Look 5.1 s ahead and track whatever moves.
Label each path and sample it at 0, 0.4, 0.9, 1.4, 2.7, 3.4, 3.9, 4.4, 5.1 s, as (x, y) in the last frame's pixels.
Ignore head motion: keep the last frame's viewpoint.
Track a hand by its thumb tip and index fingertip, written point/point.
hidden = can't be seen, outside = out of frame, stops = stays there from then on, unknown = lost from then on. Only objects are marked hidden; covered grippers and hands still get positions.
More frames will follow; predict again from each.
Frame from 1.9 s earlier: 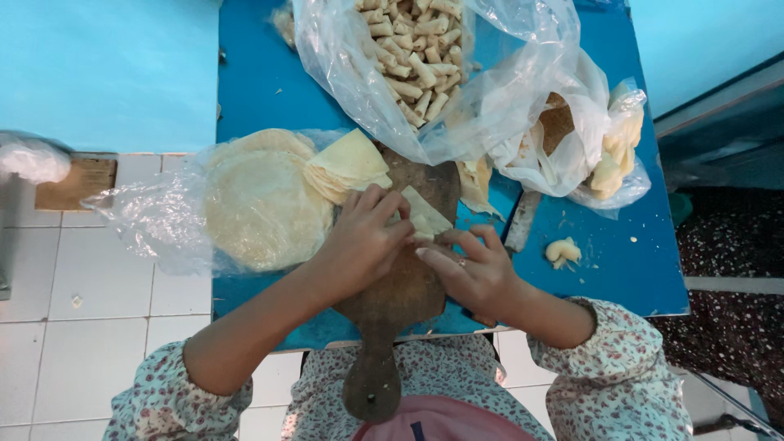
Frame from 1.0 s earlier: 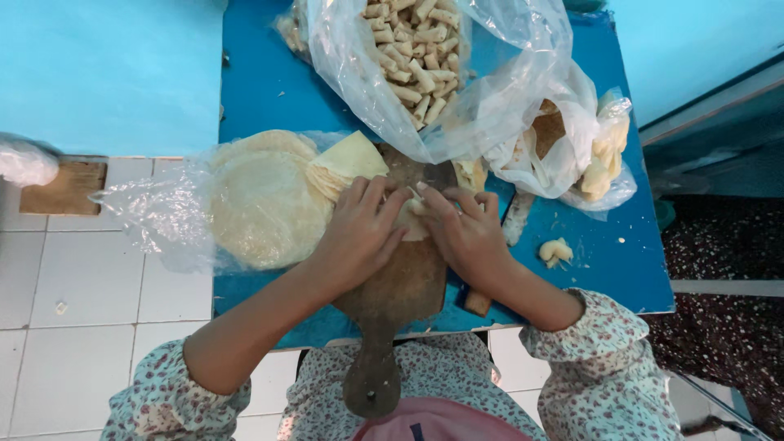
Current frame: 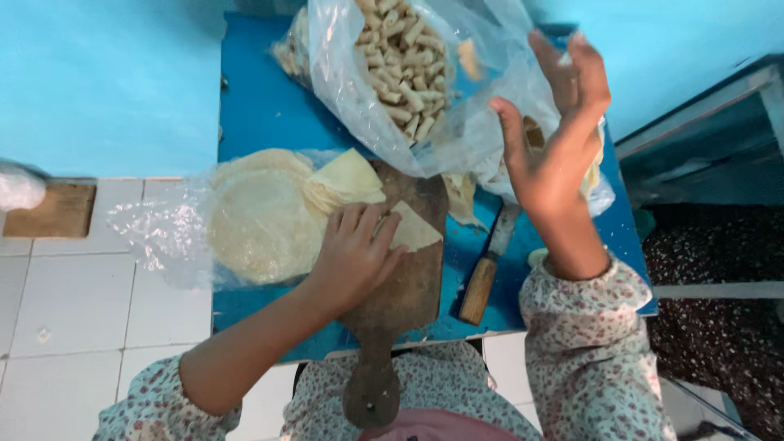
white plastic spoon: hidden hidden (537, 141) (535, 153) (554, 149) (437, 221) (437, 226) (566, 139) (524, 152)
left hand: (401, 250)/(398, 215) (405, 240)/(396, 216) (412, 241)/(407, 214) (415, 238)/(409, 212) (412, 238)/(394, 217) (411, 229)/(407, 218) (413, 228)/(408, 216) (409, 229)/(408, 211) (406, 240)/(423, 216)
right hand: (504, 112)/(574, 74) (535, 179)/(557, 142) (573, 134)/(589, 114) (576, 140)/(587, 111) (619, 136)/(648, 122) (487, 215)/(507, 206) (489, 231)/(502, 227) (599, 149)/(621, 135) (447, 229)/(449, 202)

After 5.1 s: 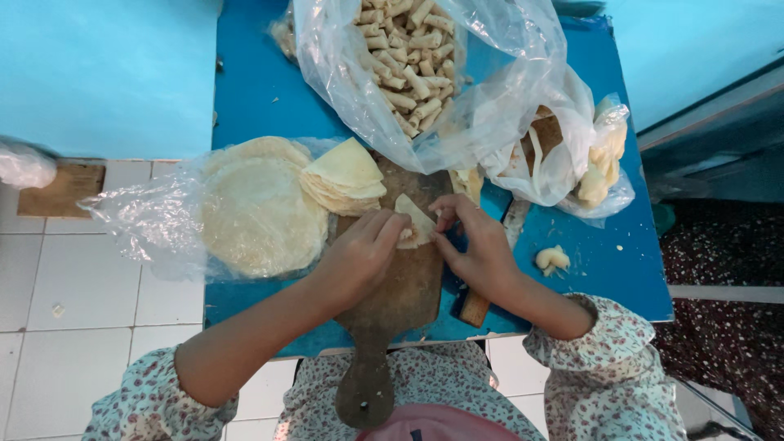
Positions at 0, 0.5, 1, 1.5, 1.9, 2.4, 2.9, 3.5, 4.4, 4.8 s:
pastry wrapper for a filled roll: (414, 223) (397, 226) (384, 219) (384, 215) (385, 215) (386, 211) (392, 206) (404, 214) (402, 202) (391, 199)
left hand: (388, 248)/(405, 222) (378, 243)/(390, 215) (368, 244)/(374, 229) (368, 249)/(376, 229) (370, 243)/(375, 231) (371, 243)/(377, 227) (380, 238)/(389, 219) (384, 230)/(396, 219) (381, 221)/(397, 192) (347, 207)/(353, 173)
right hand: (435, 235)/(438, 206) (418, 226)/(430, 189) (394, 243)/(402, 202) (397, 238)/(397, 215) (394, 238)/(395, 220) (400, 235)/(393, 218) (404, 227)/(409, 209) (411, 233)/(418, 222) (418, 233)/(411, 209) (396, 219)/(398, 183)

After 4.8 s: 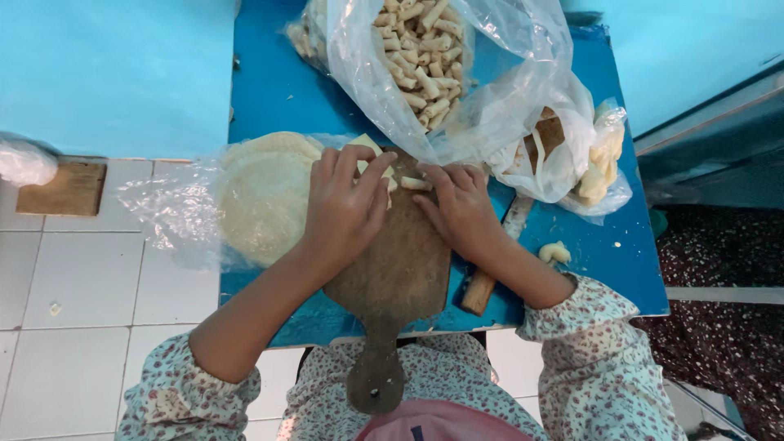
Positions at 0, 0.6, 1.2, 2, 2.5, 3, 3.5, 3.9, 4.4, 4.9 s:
triangular pastry wrapper: hidden hidden (384, 194) (411, 235) (440, 248) (434, 237) (443, 196) (444, 201) (431, 191) (446, 178)
triangular pastry wrapper: hidden hidden hidden (424, 208) (368, 193) (389, 184) hidden hidden hidden hidden
left hand: (383, 185)/(392, 153) (354, 193)/(356, 167) (370, 182)/(371, 175) (406, 218)/(406, 224) (372, 172)/(365, 173) (417, 237)/(415, 225) (418, 208)/(417, 200) (394, 199)/(403, 178) (392, 194)/(402, 183) (424, 210)/(427, 194)
right hand: (420, 202)/(425, 167) (487, 138)/(505, 125) (421, 248)/(451, 213) (432, 234)/(447, 215) (454, 237)/(472, 215) (451, 236)/(445, 191) (462, 212)/(457, 204) (465, 197)/(464, 180) (444, 184)/(447, 160) (461, 197)/(470, 180)

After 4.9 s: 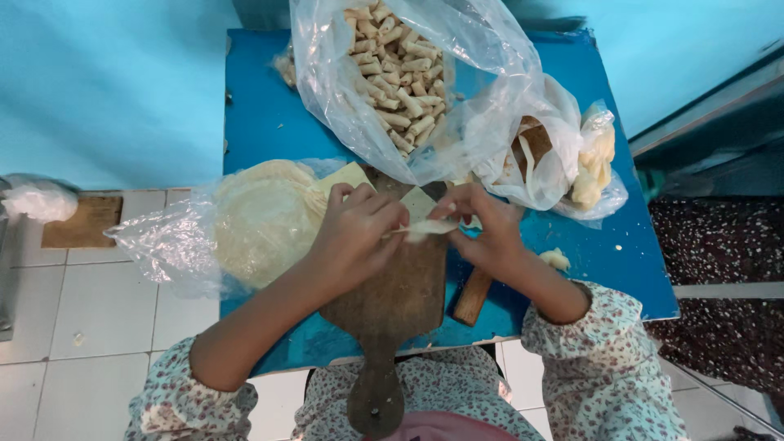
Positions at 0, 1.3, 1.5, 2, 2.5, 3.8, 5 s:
triangular pastry wrapper: (426, 228) (430, 228) (420, 229) (422, 246) (416, 262) (425, 224) (417, 226)
left hand: (400, 236)/(401, 222) (363, 219)/(361, 204) (364, 215)/(362, 206) (412, 244)/(405, 220) (416, 253)/(412, 218) (404, 225)/(406, 185) (300, 163)/(298, 164)
right hand: (439, 219)/(445, 203) (448, 244)/(446, 223) (432, 242)/(432, 223) (445, 234)/(457, 207) (431, 242)/(440, 208) (439, 230)/(452, 185) (439, 239)/(452, 219)

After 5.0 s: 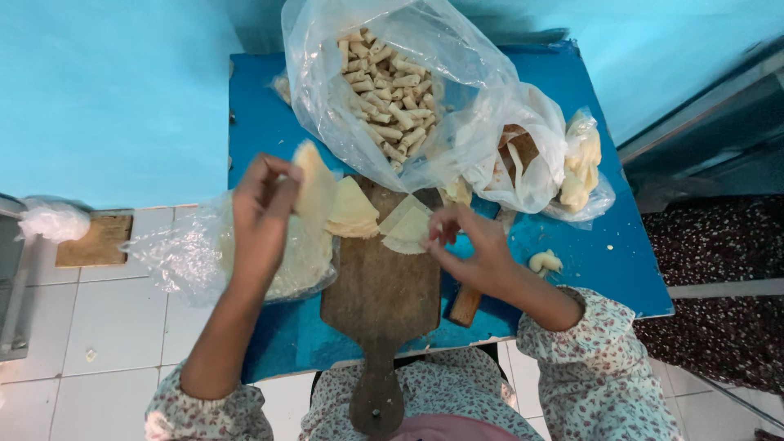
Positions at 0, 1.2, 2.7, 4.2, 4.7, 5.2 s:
small bunch of pastry wrappers: (312, 184) (386, 303) (386, 303) (391, 246) (347, 212) (354, 212)
triangular pastry wrapper: hidden (360, 228) (403, 235) hidden (394, 227) (394, 227)
triangular pastry wrapper: hidden hidden hidden (419, 248) (404, 267) (399, 272)
left hand: (298, 178)/(296, 179) (348, 221)/(344, 216) (389, 226)/(380, 194) (394, 243)/(383, 234) (344, 205)/(333, 205) (350, 211)/(342, 205)
right hand: (426, 243)/(436, 224) (404, 280)/(408, 248) (413, 296)/(403, 262) (438, 242)/(453, 208) (409, 279)/(406, 235) (407, 256)/(396, 230)

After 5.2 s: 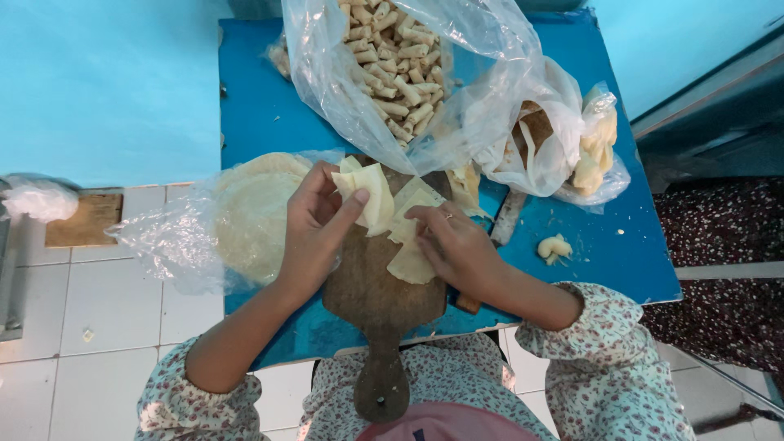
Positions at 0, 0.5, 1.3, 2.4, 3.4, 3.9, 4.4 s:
small bunch of pastry wrappers: (366, 196) (390, 212) (357, 199) (367, 202) (372, 204) (420, 219) (360, 195)
triangular pastry wrapper: hidden hidden hidden hidden hidden (429, 217) (473, 212)
left hand: (363, 194)/(353, 187) (385, 218)/(379, 202) (344, 189)/(344, 183) (360, 198)/(358, 194) (362, 201)/(367, 198) (413, 240)/(415, 227) (358, 201)/(347, 200)
right hand: (421, 242)/(410, 214) (421, 246)/(440, 209) (425, 262)/(420, 241) (429, 262)/(428, 230) (411, 284)/(416, 259) (441, 232)/(471, 196) (486, 215)/(520, 199)

